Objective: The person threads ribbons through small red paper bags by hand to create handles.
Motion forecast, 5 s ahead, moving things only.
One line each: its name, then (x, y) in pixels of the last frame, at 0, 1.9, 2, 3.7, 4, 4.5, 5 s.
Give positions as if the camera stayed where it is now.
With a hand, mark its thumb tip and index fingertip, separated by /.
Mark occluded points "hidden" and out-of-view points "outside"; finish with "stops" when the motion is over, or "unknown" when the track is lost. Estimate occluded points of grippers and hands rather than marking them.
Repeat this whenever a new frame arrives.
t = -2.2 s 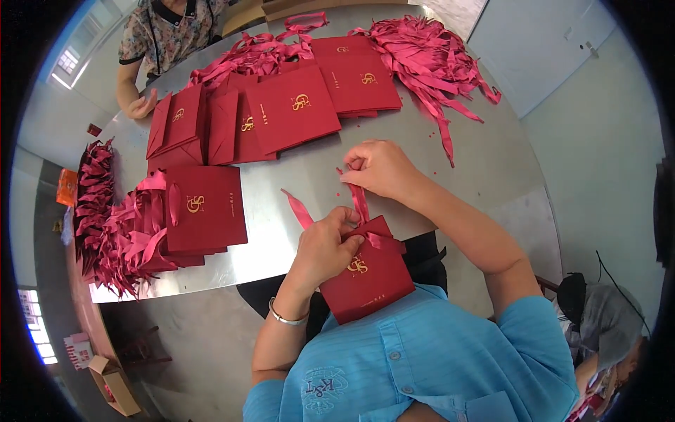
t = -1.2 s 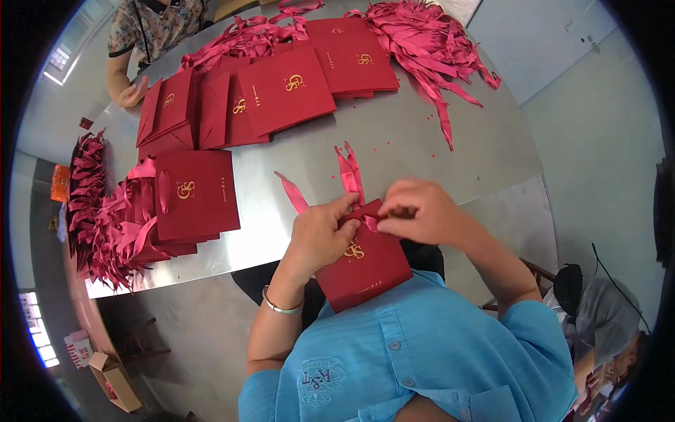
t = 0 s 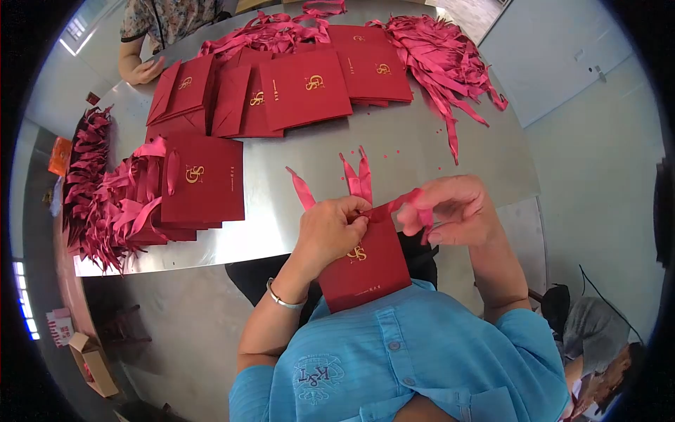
pink satin ribbon: (412, 205) (367, 208) (366, 208) (363, 215) stops
left hand: (361, 219)/(364, 210) (320, 234)/(332, 222) (317, 238)/(329, 226) (322, 245)/(329, 246) (326, 241)/(332, 241) stops
right hand: (430, 240)/(414, 205) (368, 215)/(365, 209) (369, 215)/(366, 209) (354, 219)/(355, 214) (359, 216)/(358, 211) (355, 219)/(356, 213) (353, 218)/(351, 212)

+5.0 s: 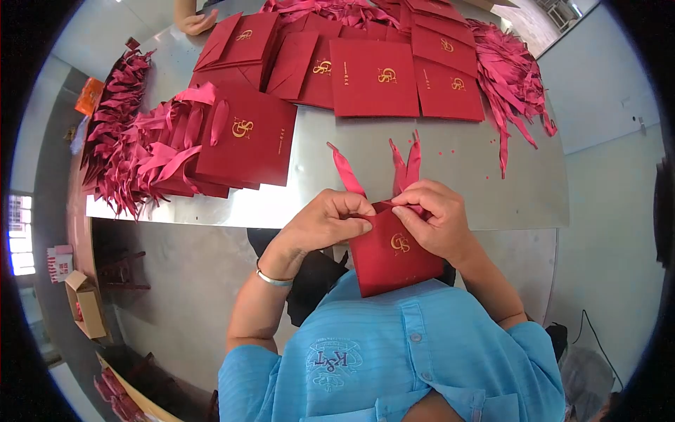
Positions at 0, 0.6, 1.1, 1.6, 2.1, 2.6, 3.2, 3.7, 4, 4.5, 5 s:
pink satin ribbon: (416, 209) (411, 190) (411, 188) (410, 187) (410, 187) (410, 187) (410, 174) (410, 180) (394, 233) (432, 225) (429, 232)
left hand: (366, 228)/(373, 223) (369, 224)/(366, 225) (372, 225)/(368, 227) (374, 218)/(373, 225) (368, 210)/(370, 224) (368, 210)/(373, 220) (371, 207)/(375, 215) (368, 216)/(370, 227) (369, 214)/(378, 217) (371, 226)/(375, 222) (372, 225)/(367, 221)
right hand: (400, 207)/(401, 201) (409, 211)/(408, 205) (405, 219)/(403, 213) (394, 232)/(398, 229) (391, 224)/(396, 224) (390, 225)/(395, 227) (384, 219)/(394, 226) (379, 228)/(388, 227) (389, 216)/(395, 207) (385, 210)/(361, 203) (383, 224)/(359, 210)

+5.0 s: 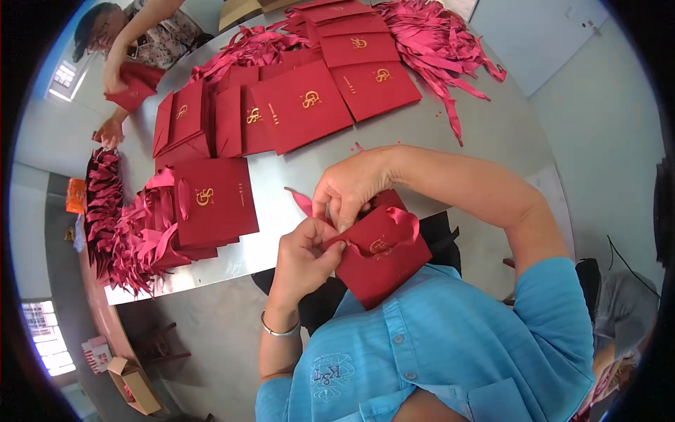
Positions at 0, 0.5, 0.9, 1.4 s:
pink satin ribbon: (399, 228) (398, 230) (387, 244) (359, 234)
right hand: (350, 236)/(328, 230) (348, 242)/(326, 234) (330, 212)/(320, 201) (310, 175)/(306, 167)

